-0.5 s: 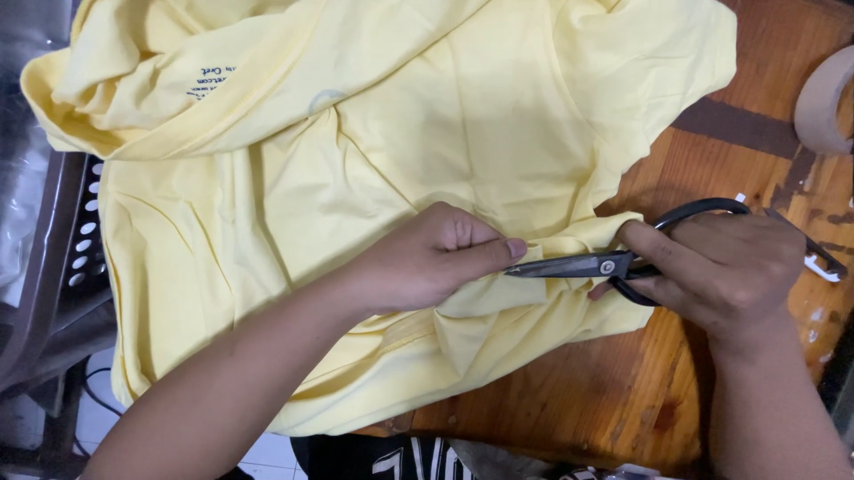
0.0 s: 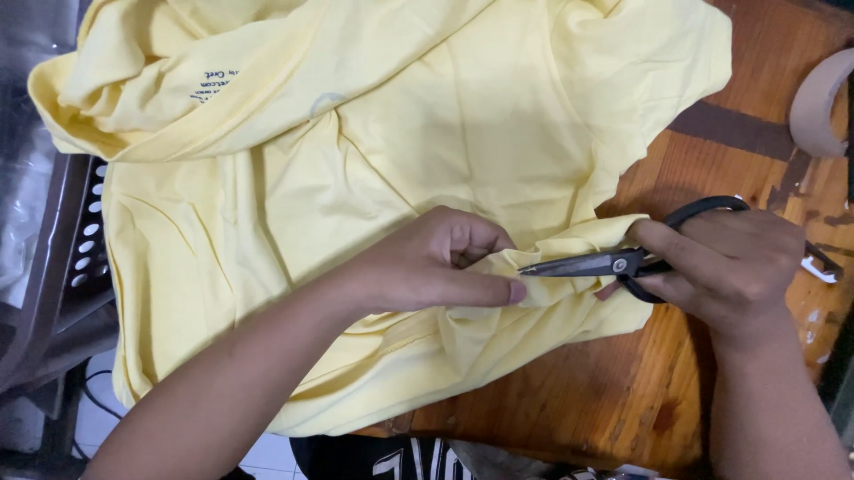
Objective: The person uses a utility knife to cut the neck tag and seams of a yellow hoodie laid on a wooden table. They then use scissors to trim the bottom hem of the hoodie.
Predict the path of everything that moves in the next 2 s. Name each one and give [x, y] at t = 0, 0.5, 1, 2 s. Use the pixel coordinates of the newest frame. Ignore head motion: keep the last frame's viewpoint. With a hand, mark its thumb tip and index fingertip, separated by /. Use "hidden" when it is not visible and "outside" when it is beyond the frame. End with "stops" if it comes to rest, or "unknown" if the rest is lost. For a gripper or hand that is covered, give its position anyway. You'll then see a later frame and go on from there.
black-handled scissors: [627, 263] [638, 260] [647, 216] [641, 66]
left hand: [524, 296]/[515, 294] [507, 302]/[547, 267] [503, 317]/[561, 222] [572, 262]/[583, 295]
right hand: [591, 283]/[637, 232] [590, 286]/[641, 228] [598, 224]/[647, 189] [564, 117]/[635, 39]

